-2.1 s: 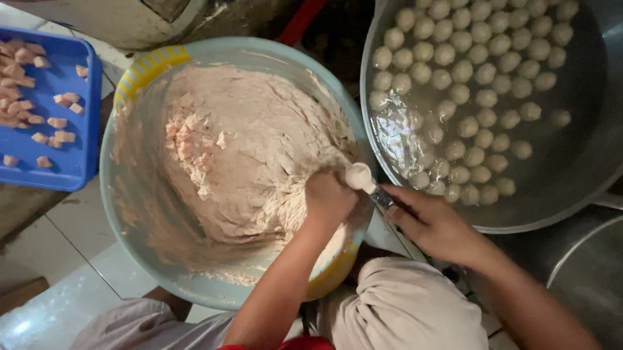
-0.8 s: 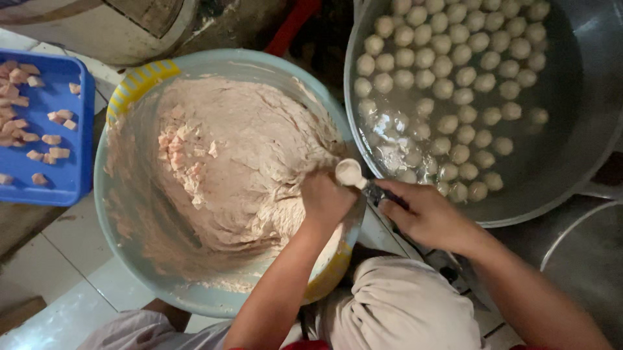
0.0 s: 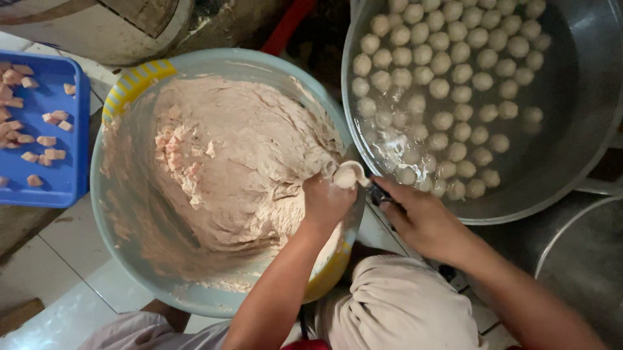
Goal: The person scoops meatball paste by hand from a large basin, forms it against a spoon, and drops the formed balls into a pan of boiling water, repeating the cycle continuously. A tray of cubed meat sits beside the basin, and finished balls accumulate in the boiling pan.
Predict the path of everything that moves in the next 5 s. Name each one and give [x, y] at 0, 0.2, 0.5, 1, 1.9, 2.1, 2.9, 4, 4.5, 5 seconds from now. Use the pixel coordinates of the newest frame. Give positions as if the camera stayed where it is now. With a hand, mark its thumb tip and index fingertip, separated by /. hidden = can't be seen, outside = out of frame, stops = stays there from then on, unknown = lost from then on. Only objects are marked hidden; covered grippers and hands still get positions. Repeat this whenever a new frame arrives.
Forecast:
small spoon with black handle: [366, 184] [363, 189] [433, 134] [446, 133] [447, 163] [403, 182] [444, 145] [415, 170] [386, 189] [421, 165]
left hand: [354, 176]/[348, 171] [354, 180]/[344, 178] [335, 171]/[297, 180] [353, 178]/[350, 174] [345, 188]/[348, 179] [358, 178]/[353, 189] [346, 170]/[341, 163] [345, 175]/[333, 173] [370, 185]/[364, 186] [351, 179]/[337, 183]
right hand: [385, 208]/[377, 178] [382, 210]/[374, 183] [431, 152]/[434, 117] [437, 154]/[446, 135] [455, 189]/[456, 159] [421, 204]/[417, 177] [446, 168]/[454, 140] [424, 194]/[424, 167] [404, 209]/[397, 178] [431, 194]/[431, 162]

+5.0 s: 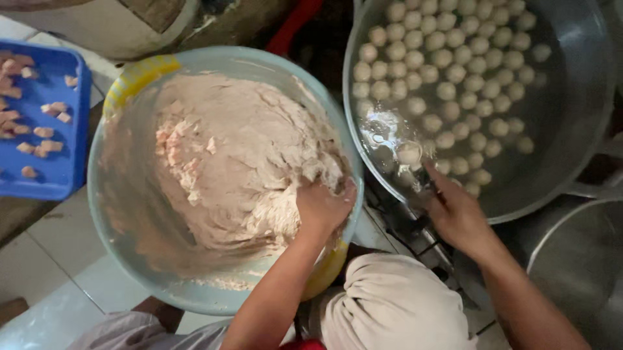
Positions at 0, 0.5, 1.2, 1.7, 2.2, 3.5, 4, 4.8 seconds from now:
small spoon with black handle: [419, 169] [378, 195] [427, 156] [440, 153] [372, 201] [431, 165] [373, 196] [441, 147]
left hand: [349, 181]/[335, 185] [364, 187]/[355, 185] [309, 165]/[288, 181] [355, 179]/[345, 184] [360, 192]/[348, 182] [346, 181]/[340, 173] [357, 190]/[347, 185] [311, 176]/[301, 190]
right hand: [428, 198]/[428, 167] [397, 218]/[394, 193] [428, 181]/[429, 157] [438, 180]/[442, 165] [394, 224]/[388, 204] [442, 191]/[442, 160] [389, 221]/[385, 194] [442, 167]/[454, 149]

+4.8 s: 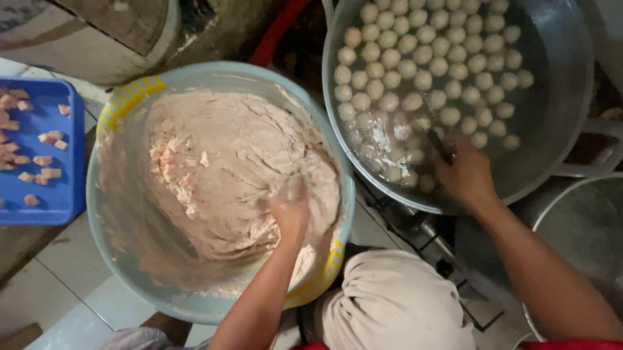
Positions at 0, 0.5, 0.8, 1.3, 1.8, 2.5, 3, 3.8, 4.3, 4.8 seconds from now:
small spoon with black handle: [431, 138] [379, 183] [359, 195] [425, 152] [361, 197] [381, 177] [383, 176] [360, 200] [431, 139] [378, 180]
left hand: [306, 179]/[298, 194] [350, 176]/[340, 179] [354, 187]/[348, 183] [342, 174]/[336, 174] [355, 186]/[346, 185] [343, 175]/[334, 177] [335, 180]/[325, 193] [357, 188]/[346, 189] [331, 198]/[308, 211] [346, 180]/[336, 175]
right hand: [435, 157]/[445, 139] [405, 201]/[397, 184] [378, 217]/[371, 191] [434, 177]/[434, 147] [382, 220]/[370, 194] [400, 199]/[396, 174] [397, 200]/[392, 172] [379, 219]/[368, 204] [431, 160]/[435, 132] [401, 200]/[394, 186]

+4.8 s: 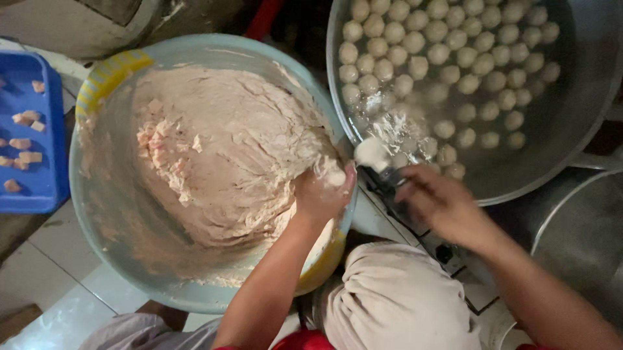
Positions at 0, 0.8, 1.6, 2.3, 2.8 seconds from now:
small spoon with black handle: [384, 168] [430, 136] [407, 127] [360, 185] [461, 140]
left hand: [348, 167]/[338, 161] [344, 169]/[343, 165] [338, 163]/[327, 168] [350, 174]/[339, 172] [307, 187]/[296, 187]
right hand: [407, 190]/[400, 174] [437, 156]/[436, 128] [409, 151]/[414, 115] [374, 206]/[366, 179] [450, 162]/[473, 129]

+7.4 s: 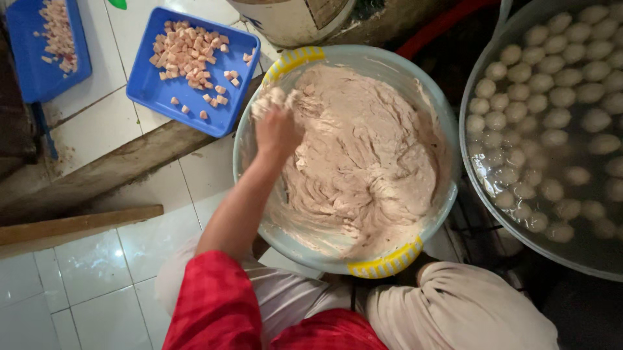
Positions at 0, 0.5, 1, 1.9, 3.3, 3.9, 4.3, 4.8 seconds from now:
small spoon with black handle: hidden hidden hidden [620, 203] [480, 214] [538, 203] [543, 201] [462, 218]
left hand: [307, 115]/[294, 103] [409, 99]/[400, 91] [360, 64]/[351, 57] [429, 177]/[415, 172] [443, 197]/[435, 194] [425, 164]/[405, 146] [438, 185]/[425, 187] [437, 204]/[435, 195]

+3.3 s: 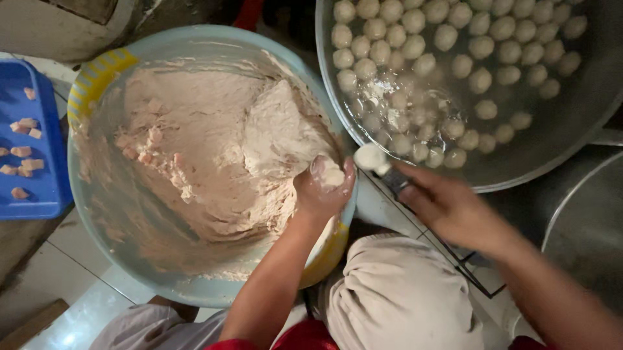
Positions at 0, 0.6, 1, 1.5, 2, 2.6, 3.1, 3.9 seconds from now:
small spoon with black handle: [385, 171] [430, 135] [433, 133] [371, 180] [423, 150] [407, 152] [401, 159] [445, 140]
left hand: [346, 164]/[338, 165] [316, 136]/[288, 126] [337, 154]/[326, 160] [345, 172]/[340, 163] [347, 160]/[336, 159] [342, 159]/[329, 150] [352, 162]/[345, 164] [342, 160]/[338, 166]
right hand: [411, 192]/[403, 162] [438, 163]/[436, 130] [442, 159]/[440, 137] [396, 202]/[381, 179] [436, 177]/[436, 150] [427, 182]/[418, 148] [423, 183]/[413, 160] [459, 168]/[459, 137]

